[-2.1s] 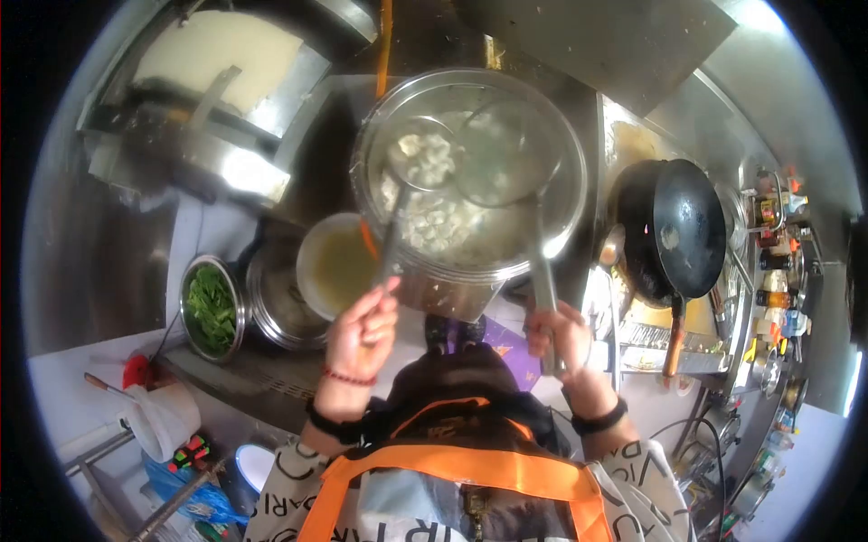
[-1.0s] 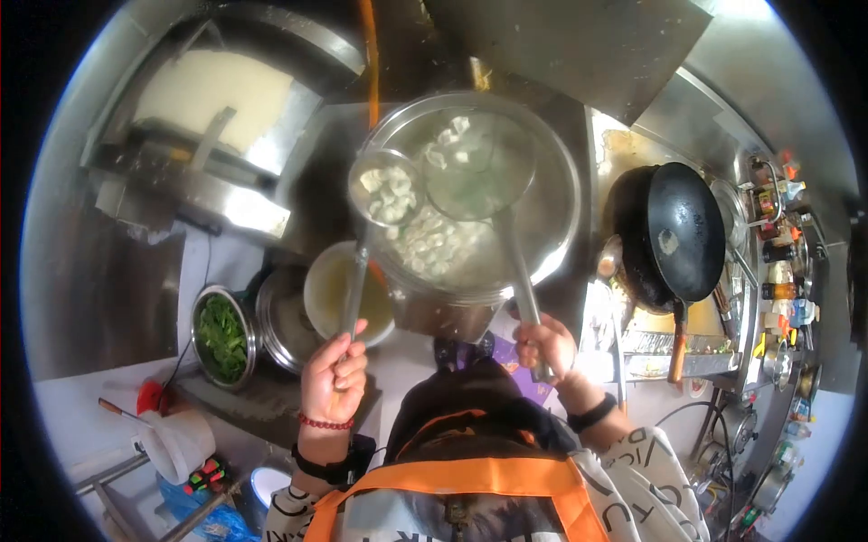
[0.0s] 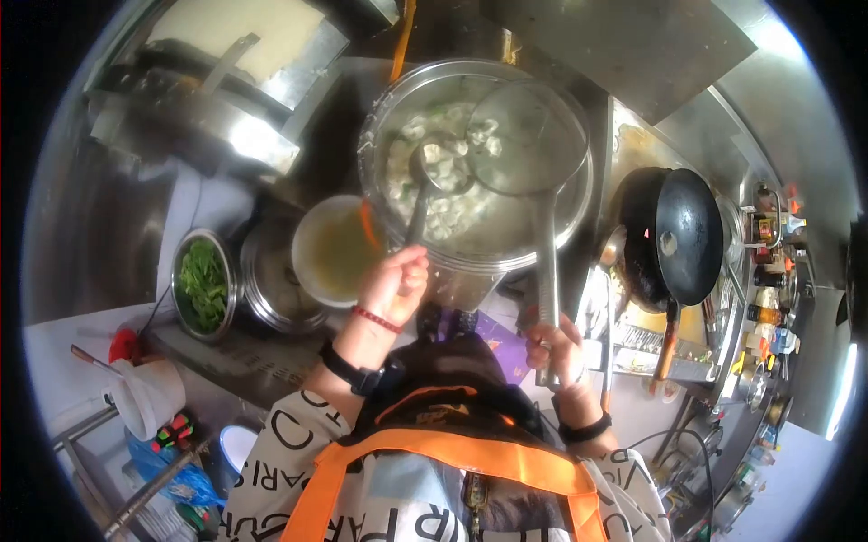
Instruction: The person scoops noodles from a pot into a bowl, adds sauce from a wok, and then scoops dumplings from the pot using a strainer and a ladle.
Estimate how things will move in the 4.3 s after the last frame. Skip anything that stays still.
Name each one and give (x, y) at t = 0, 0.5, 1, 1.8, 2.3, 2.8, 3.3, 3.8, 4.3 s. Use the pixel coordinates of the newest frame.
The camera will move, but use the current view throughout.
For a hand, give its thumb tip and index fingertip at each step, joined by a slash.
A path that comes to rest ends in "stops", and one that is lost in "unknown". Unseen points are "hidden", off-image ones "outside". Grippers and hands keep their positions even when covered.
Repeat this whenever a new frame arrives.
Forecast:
steel ladle: (435, 176) (422, 176) (426, 176) (497, 153) (483, 148) (477, 143) (444, 132) (406, 113) (384, 121)
long-handled wire mesh strainer: (532, 154) (528, 144) (535, 134) (796, 339) (790, 250) (791, 266) (784, 257) (527, 171) (478, 179)
left hand: (415, 246)/(422, 250) (397, 255)/(408, 258) (397, 262)/(408, 263) (407, 268)/(433, 261) (401, 279)/(432, 270) (395, 266)/(425, 257) (375, 248)/(399, 241) (334, 240)/(361, 229) (329, 269)/(353, 251)
right hand: (543, 328)/(537, 311) (537, 312)/(531, 294) (542, 336)/(539, 317) (698, 422)/(698, 418) (740, 321)/(742, 321) (729, 310)/(730, 310) (716, 370)/(717, 361) (611, 383)/(606, 365) (593, 304)/(587, 300)

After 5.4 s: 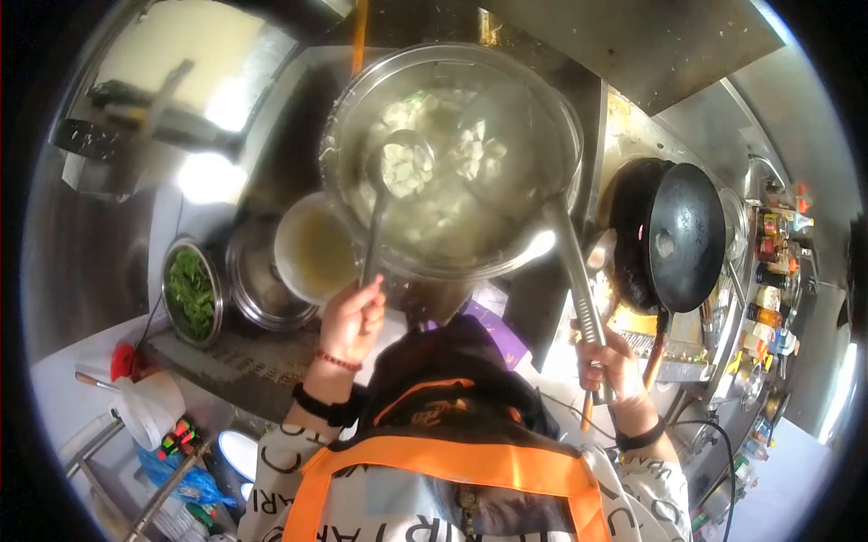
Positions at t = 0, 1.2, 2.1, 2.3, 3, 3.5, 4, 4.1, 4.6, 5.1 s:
steel ladle: (397, 175) (399, 179) (383, 168) (377, 156) (408, 161) (411, 154) (364, 131) (349, 130) (334, 153) (412, 176)
long-handled wire mesh strainer: (518, 160) (530, 168) (507, 151) (512, 158) (512, 141) (529, 141) (553, 149) (505, 144) (454, 162) (469, 138)
left hand: (372, 285)/(383, 278) (364, 286)/(384, 282) (347, 267)/(363, 263) (335, 262)/(351, 258) (363, 257)/(386, 255) (371, 250)/(394, 248) (296, 291)/(333, 273) (280, 307)/(317, 286) (279, 328)/(309, 307) (352, 284)/(373, 278)
right hand: (593, 348)/(578, 328) (565, 360)/(553, 332) (565, 372)/(556, 343) (563, 374)/(554, 343) (553, 377)/(551, 346) (555, 374)/(553, 340) (570, 349)/(576, 326) (555, 351)/(554, 332) (527, 327)/(516, 310) (548, 393)/(556, 357)

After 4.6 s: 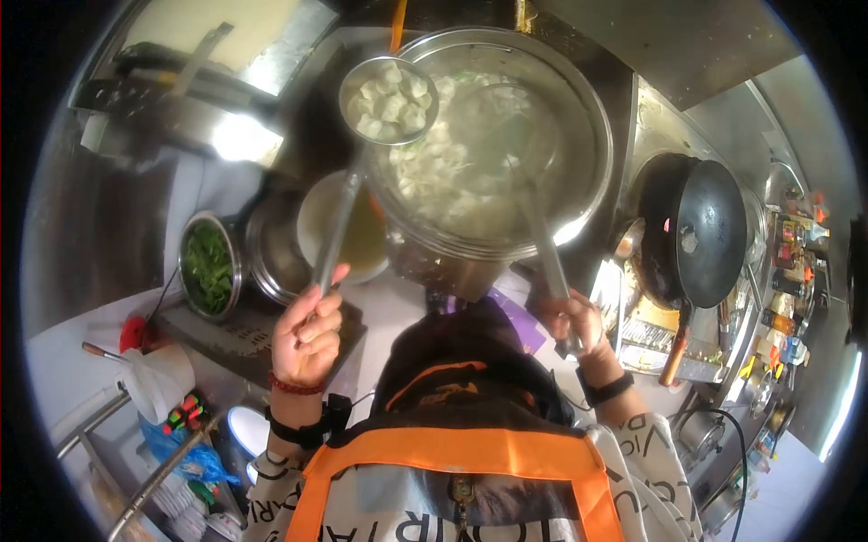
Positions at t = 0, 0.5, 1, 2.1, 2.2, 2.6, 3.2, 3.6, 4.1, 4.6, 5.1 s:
steel ladle: (382, 115) (456, 147) (399, 118) (465, 159) (474, 155) (447, 136) (359, 119) (383, 126) (414, 128) (456, 149) (474, 134)
long-handled wire mesh strainer: (495, 138) (513, 115) (520, 157) (574, 122) (565, 125) (591, 126) (493, 163) (496, 169) (528, 158) (559, 114) (569, 108)
left hand: (311, 290)/(344, 270) (389, 251)/(411, 247) (332, 285)/(361, 263) (402, 265)/(425, 261) (415, 260)/(438, 257) (378, 279)/(409, 266) (315, 326)/(341, 297) (333, 309)/(357, 286) (346, 284)/(374, 265) (412, 252)/(426, 249) (412, 248)/(440, 243)
right hand: (561, 306)/(549, 289) (580, 373)/(588, 337) (607, 336)/(601, 327) (589, 363)/(590, 334) (585, 368)/(588, 339) (638, 355)/(636, 327) (643, 283)/(637, 274) (610, 291)/(598, 288) (618, 314)/(594, 301) (589, 350)/(588, 319) (577, 352)/(582, 325)

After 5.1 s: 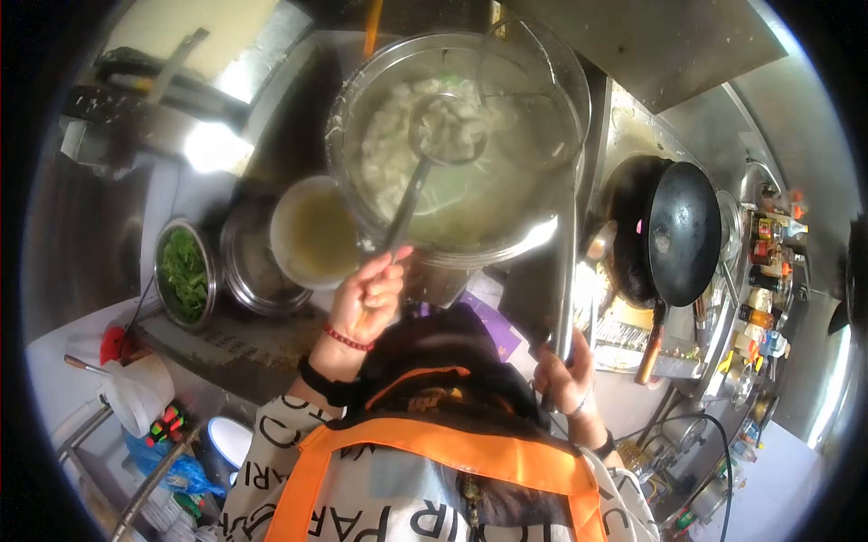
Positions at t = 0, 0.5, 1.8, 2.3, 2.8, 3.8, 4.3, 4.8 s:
steel ladle: (442, 141) (408, 98) (363, 96) (394, 144) (423, 156) (335, 105) (349, 110) (349, 116)
long-handled wire mesh strainer: (538, 114) (533, 138) (461, 170) (550, 139) (502, 110) (454, 146) (474, 161) (434, 177)
left hand: (381, 256)/(409, 251) (326, 276)/(362, 256) (296, 301)/(332, 273) (329, 292)/(360, 277) (357, 280)/(385, 271) (273, 322)/(309, 290) (282, 315)/(318, 285) (288, 327)/(324, 296)
right hand: (549, 355)/(553, 328) (588, 354)/(581, 327) (547, 312)/(524, 299) (575, 319)/(568, 296) (561, 381)/(560, 345) (503, 304)/(496, 289) (577, 328)/(559, 308) (536, 313)/(515, 304)

